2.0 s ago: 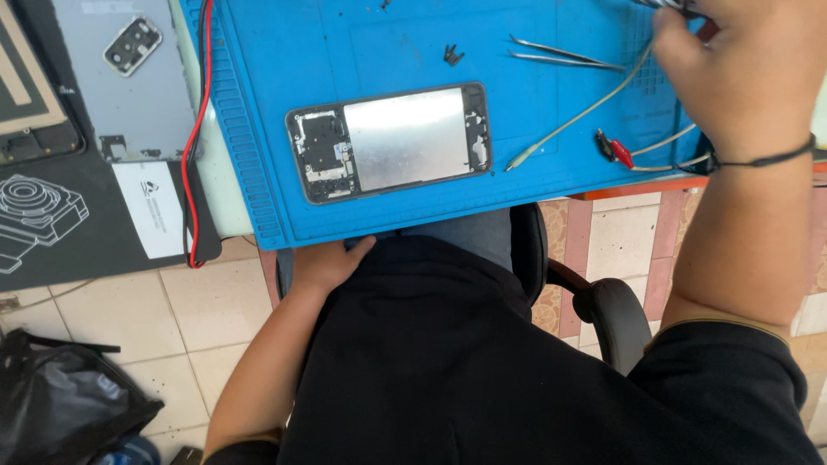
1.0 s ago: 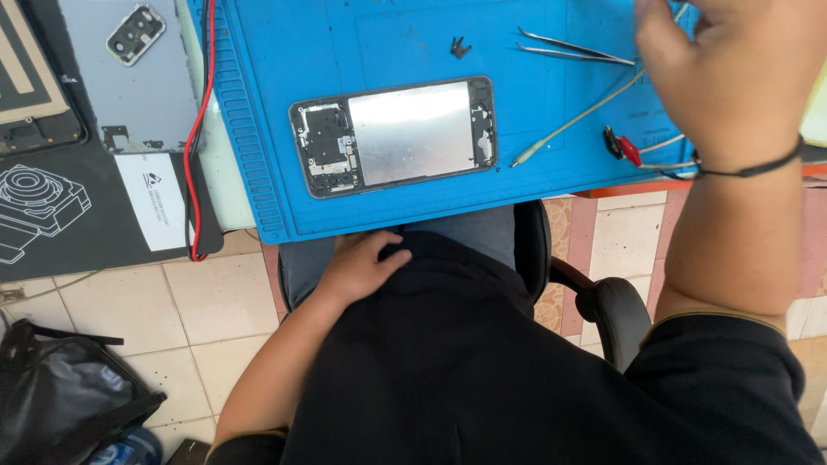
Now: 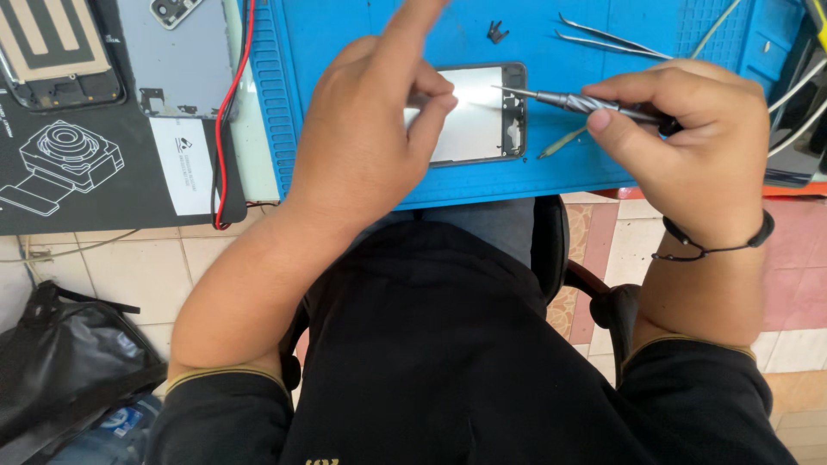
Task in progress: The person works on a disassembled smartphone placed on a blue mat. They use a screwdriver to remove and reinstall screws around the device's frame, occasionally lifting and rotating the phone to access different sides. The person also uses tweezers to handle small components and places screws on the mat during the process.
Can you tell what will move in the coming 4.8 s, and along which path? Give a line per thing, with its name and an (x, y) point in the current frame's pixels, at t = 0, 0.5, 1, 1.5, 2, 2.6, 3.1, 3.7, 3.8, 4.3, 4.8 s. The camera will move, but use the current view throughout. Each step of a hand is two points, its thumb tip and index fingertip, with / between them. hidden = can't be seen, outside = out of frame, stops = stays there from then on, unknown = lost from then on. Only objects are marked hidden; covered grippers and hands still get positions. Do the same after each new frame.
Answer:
silver precision screwdriver: (588, 105) (574, 118) (560, 110) (555, 127) (558, 124) (599, 116) (593, 51) (551, 53) (542, 57) (540, 59) (562, 53)
opened smartphone with silver plate: (446, 119) (446, 119) (446, 119) (446, 119) (446, 119) (446, 119) (427, 121) stops
left hand: (440, 99)/outside (441, 101)/outside (437, 97)/outside (465, 128)/outside (470, 123)/outside (480, 165)/outside (405, 177)/(356, 68) (412, 178)/(348, 55) stops
right hand: (594, 118)/(603, 91) (582, 131)/(588, 101) (567, 123)/(572, 93) (569, 145)/(569, 110) (574, 141)/(575, 106) (623, 141)/(627, 100) (637, 55)/(637, 53) (602, 76)/(604, 60) (570, 70)/(622, 52) (570, 73)/(621, 53) (568, 84)/(637, 44)

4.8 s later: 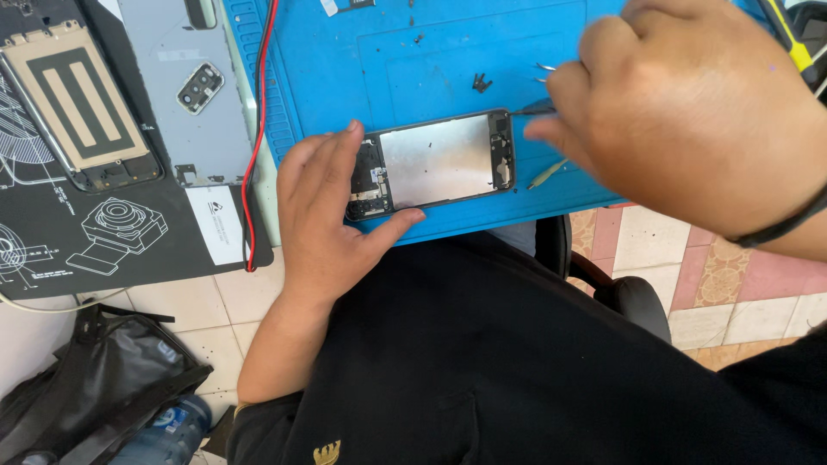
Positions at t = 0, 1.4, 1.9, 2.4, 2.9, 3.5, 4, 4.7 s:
silver precision screwdriver: (540, 108) hidden (521, 36) stops
opened smartphone with silver plate: (428, 163) (431, 162) (442, 159) (438, 182) (449, 172) (457, 167) (456, 162) (449, 160)
pale green charging cable: (552, 172) (552, 172) (552, 154) (573, 171) (547, 171) (540, 166) (530, 160) (504, 152)
left hand: (420, 212)/(353, 124) (436, 221)/(420, 123) (443, 205)/(464, 86) (443, 217)/(466, 119) (450, 213)/(483, 109) (455, 210)/(498, 106) (456, 208)/(497, 105) (445, 199)/(471, 102)

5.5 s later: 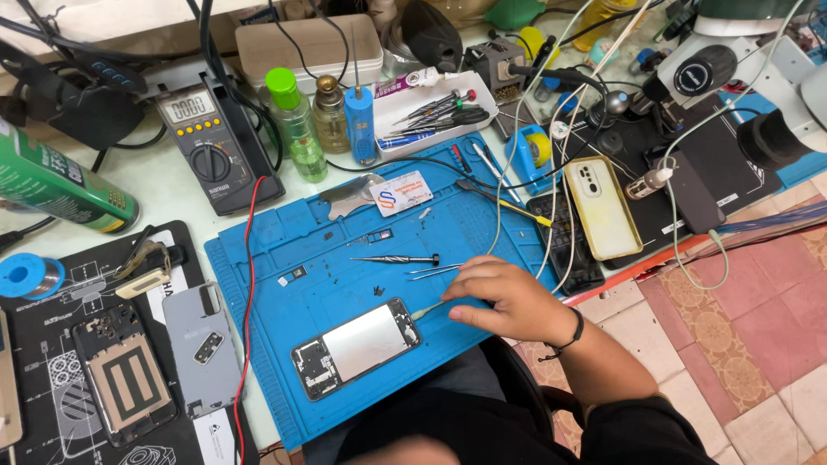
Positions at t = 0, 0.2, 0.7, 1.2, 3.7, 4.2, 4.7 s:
silver precision screwdriver: (397, 260) (397, 260) (397, 260) (397, 260) hidden hidden (429, 313)
left hand: outside/(453, 403) outside/(469, 464) outside outside outside (416, 448)/(413, 443) (384, 428)/(375, 423)
right hand: (453, 320)/(448, 300) (462, 327)/(457, 307) (506, 312)/(501, 296) (497, 301)/(492, 283) (477, 323)/(474, 311) unknown

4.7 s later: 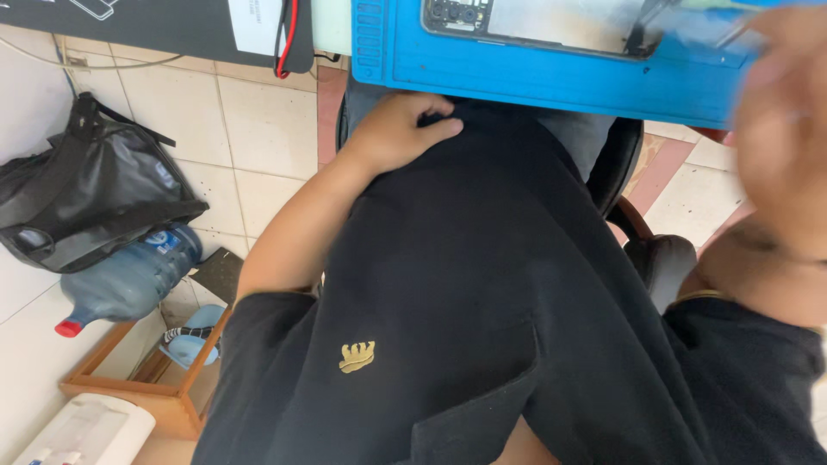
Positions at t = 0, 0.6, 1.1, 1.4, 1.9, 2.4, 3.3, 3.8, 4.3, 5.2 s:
silver precision screwdriver: (724, 31) (529, 91) (561, 95) (572, 113) (601, 126) (610, 128) hidden hidden hidden hidden
opened smartphone with silver plate: (543, 22) (543, 22) (543, 22) (543, 22) (543, 22) (543, 22) outside outside (510, 6) outside
left hand: (461, 127)/(450, 111) (417, 165)/(403, 143) (410, 113)/(337, 24) (455, 121)/outside (485, 133)/(470, 46) (495, 127)/(468, 41) (530, 53)/outside (537, 41)/outside (521, 42)/outside (535, 28)/outside
right hand: (685, 102)/(698, 81) (558, 97)/(561, 95) (590, 96)/(601, 90) (613, 118)/(625, 108) (630, 127)/(651, 108) (644, 124)/(650, 123) unknown

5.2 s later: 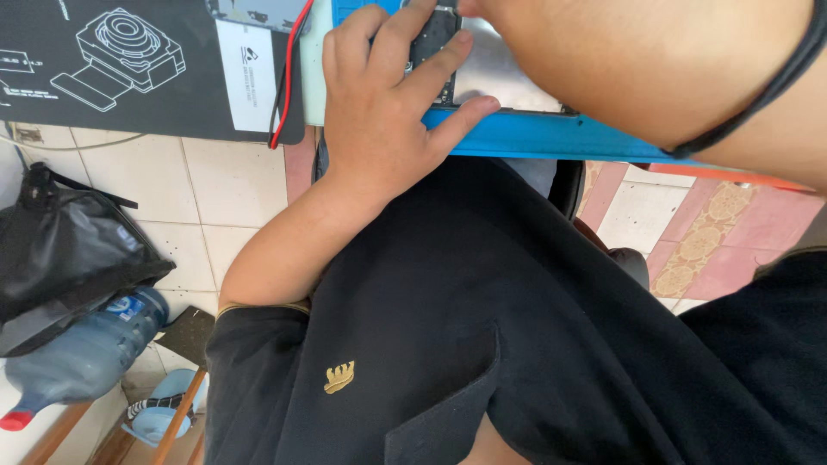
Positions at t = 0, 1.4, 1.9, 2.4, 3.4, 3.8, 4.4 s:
opened smartphone with silver plate: (485, 71) (493, 55) stops
left hand: (485, 102)/(464, 34) (437, 103)/(413, 54) (422, 95)/(401, 65) (413, 91)/(396, 58) (506, 200)/(503, 72) (515, 191)/(540, 131) (523, 172)/(535, 94)

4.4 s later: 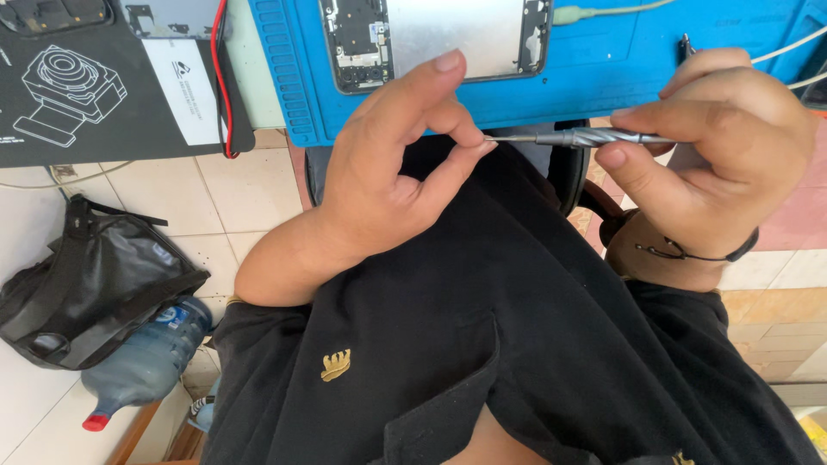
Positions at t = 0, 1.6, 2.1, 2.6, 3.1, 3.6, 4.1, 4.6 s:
left hand: (483, 144)/(457, 60) (531, 141)/(548, 28) (533, 138)/(551, 26) (534, 138)/(560, 39) (533, 140)/(562, 59) (534, 136)/(558, 61) (525, 135)/(549, 62) (523, 131)/(545, 62)
right hand: (602, 159)/(638, 120) outside (627, 28)/outside (638, 38)/outside (618, 59)/outside (612, 63)/(595, 18) (648, 26)/(613, 20) (706, 4)/outside

